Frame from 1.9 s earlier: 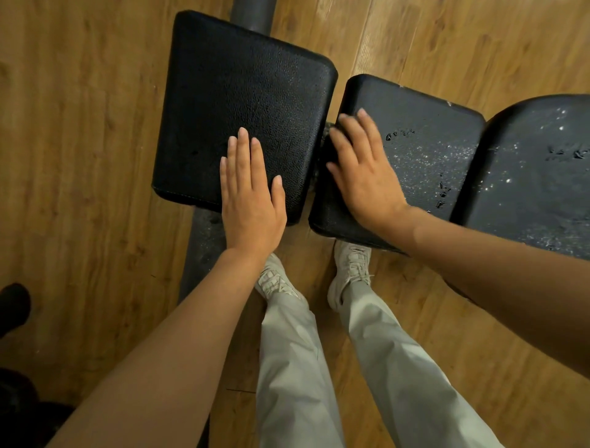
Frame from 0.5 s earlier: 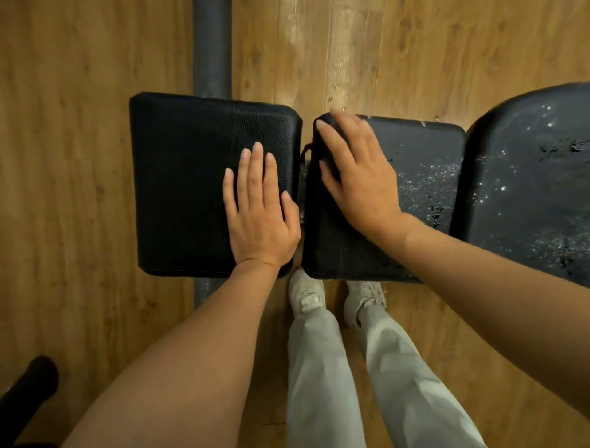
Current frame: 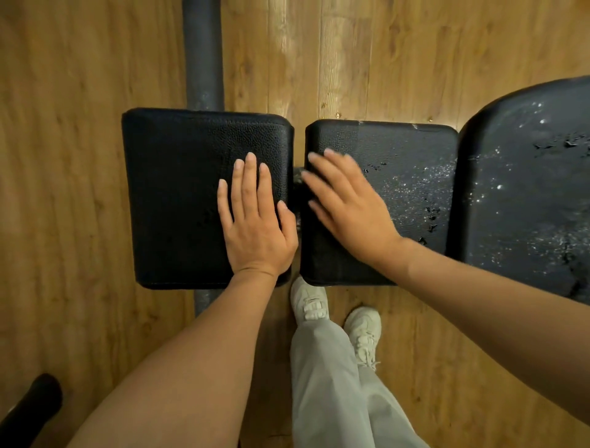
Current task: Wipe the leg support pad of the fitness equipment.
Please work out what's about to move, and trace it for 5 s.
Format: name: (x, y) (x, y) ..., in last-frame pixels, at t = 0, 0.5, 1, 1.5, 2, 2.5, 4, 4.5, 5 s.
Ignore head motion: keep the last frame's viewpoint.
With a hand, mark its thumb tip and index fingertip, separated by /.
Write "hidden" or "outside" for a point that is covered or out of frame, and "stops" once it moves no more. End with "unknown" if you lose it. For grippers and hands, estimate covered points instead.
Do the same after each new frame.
small dark wiping cloth: (323, 180) (337, 213) (343, 228) (346, 172) (368, 228) (386, 260) (429, 150) (424, 170) (366, 207)
right hand: (313, 191)/(312, 165) (329, 228)/(322, 202) (331, 249)/(321, 223) (341, 181)/(342, 154) (353, 243)/(346, 218) (374, 271)/(366, 249) (424, 162)/(436, 134) (418, 184)/(426, 154) (359, 224)/(349, 197)

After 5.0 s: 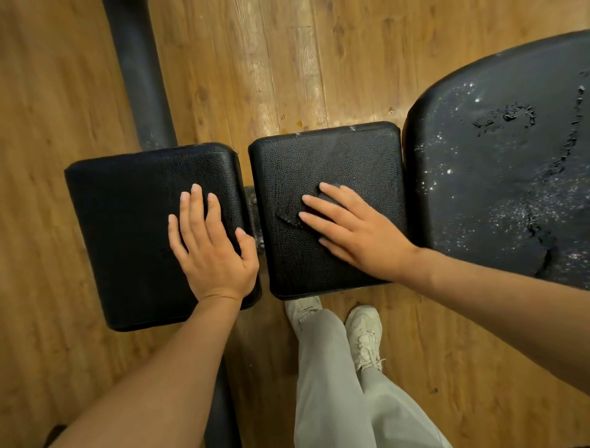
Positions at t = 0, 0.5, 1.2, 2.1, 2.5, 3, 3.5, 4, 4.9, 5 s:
small dark wiping cloth: (321, 214) (298, 162) (282, 138) (386, 238) (378, 160) (391, 250) (416, 127) (419, 206) (426, 253) (424, 227)
left hand: (233, 227)/(205, 196) (234, 227)/(205, 196) (232, 227)/(205, 196) (339, 237)/(322, 205) (339, 235)/(321, 206) (340, 235)/(322, 206) (349, 210)/(324, 183) stops
right hand: (318, 232)/(303, 208) (292, 192)/(282, 160) (264, 158)/(264, 127) (380, 250)/(388, 213) (376, 167)/(383, 131) (385, 262)/(384, 235) (410, 132)/(415, 106) (412, 227)/(410, 196) (421, 263)/(413, 234) (417, 233)/(414, 204)

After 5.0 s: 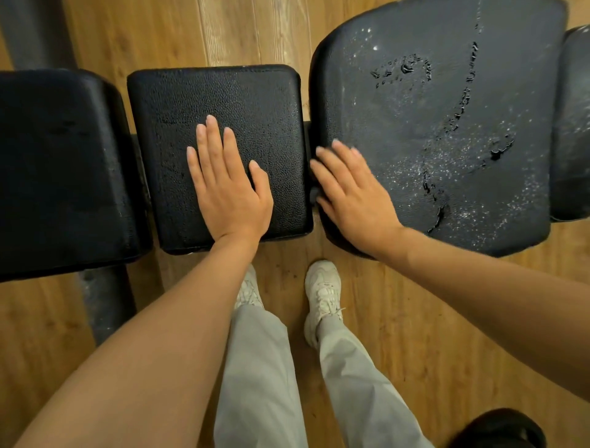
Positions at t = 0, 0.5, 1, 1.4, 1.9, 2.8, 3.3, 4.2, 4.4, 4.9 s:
small dark wiping cloth: (327, 183) (334, 228) (337, 210) (332, 150) (336, 152) (330, 63) (338, 31) (358, 96) (361, 154) (363, 167)
left hand: (245, 161)/(219, 129) (245, 159)/(228, 132) (270, 147)/(240, 114) (272, 151)/(241, 115) (273, 153)/(243, 115) (272, 154)/(244, 116) stops
right hand: (319, 189)/(318, 159) (336, 236)/(327, 208) (325, 220)/(338, 182) (328, 150)/(334, 123) (335, 155)/(339, 123) (333, 73)/(338, 35) (339, 39)/(346, 5) (355, 103)/(365, 63) (356, 165)/(360, 129) (358, 177)/(362, 142)

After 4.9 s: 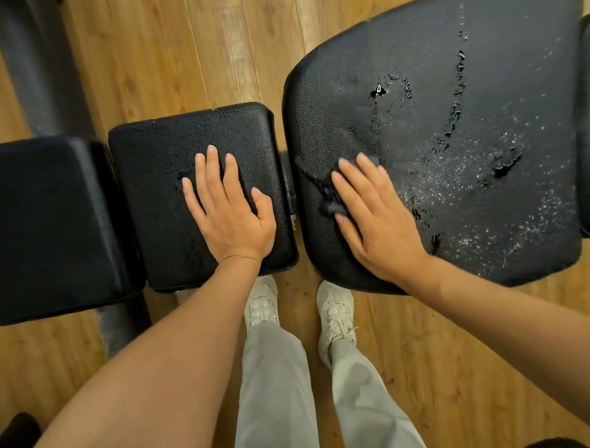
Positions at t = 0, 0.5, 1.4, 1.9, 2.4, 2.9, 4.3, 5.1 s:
small dark wiping cloth: (343, 196) (354, 186) (389, 258) (386, 254) (374, 206) (372, 122) (349, 91) (378, 124)
right hand: (338, 207)/(341, 170) (348, 194)/(352, 159) (376, 259)/(373, 234) (379, 262)/(364, 239) (365, 222)/(351, 201) (363, 132)/(360, 106) (332, 105)/(320, 77) (372, 139)/(355, 115)

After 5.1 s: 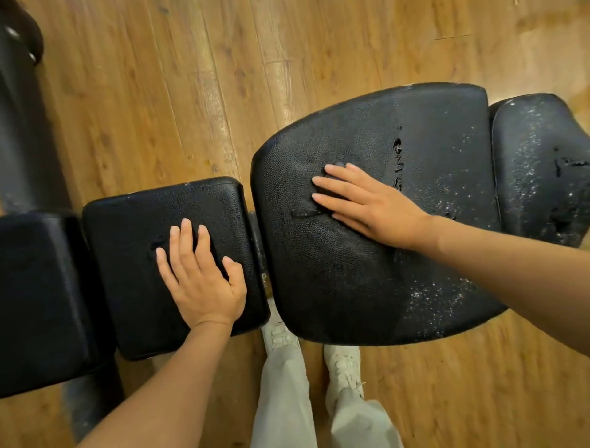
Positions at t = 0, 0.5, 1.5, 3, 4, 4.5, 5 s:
small dark wiping cloth: (336, 196) (351, 214) (389, 217) (409, 291) (428, 299) (425, 282) (422, 216)
left hand: (221, 256)/(193, 228) (217, 253)/(196, 228) (318, 261)/(293, 233) (359, 273)/(312, 235) (357, 266)/(328, 241) stops
right hand: (331, 208)/(315, 187) (342, 230)/(330, 208) (380, 223)/(366, 203) (404, 296)/(402, 273) (420, 316)/(402, 295) (420, 302)/(400, 282) (418, 225)/(409, 203)

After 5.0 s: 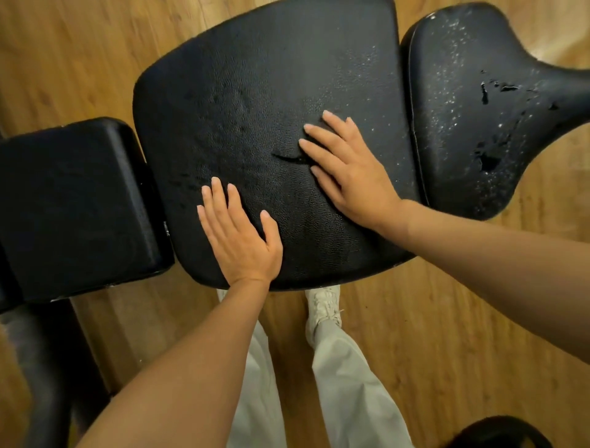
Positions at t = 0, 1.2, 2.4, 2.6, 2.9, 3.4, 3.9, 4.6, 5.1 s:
small dark wiping cloth: (319, 153) (288, 76) outside (287, 76) outside (335, 125) (352, 152) (344, 189) (364, 177)
right hand: (313, 163)/(306, 140) (287, 88)/(278, 64) (319, 2)/outside (288, 91)/(270, 70) (329, 10)/outside (334, 137)/(312, 121) (348, 176)/(324, 158) (341, 212)/(320, 196) (359, 186)/(353, 158)

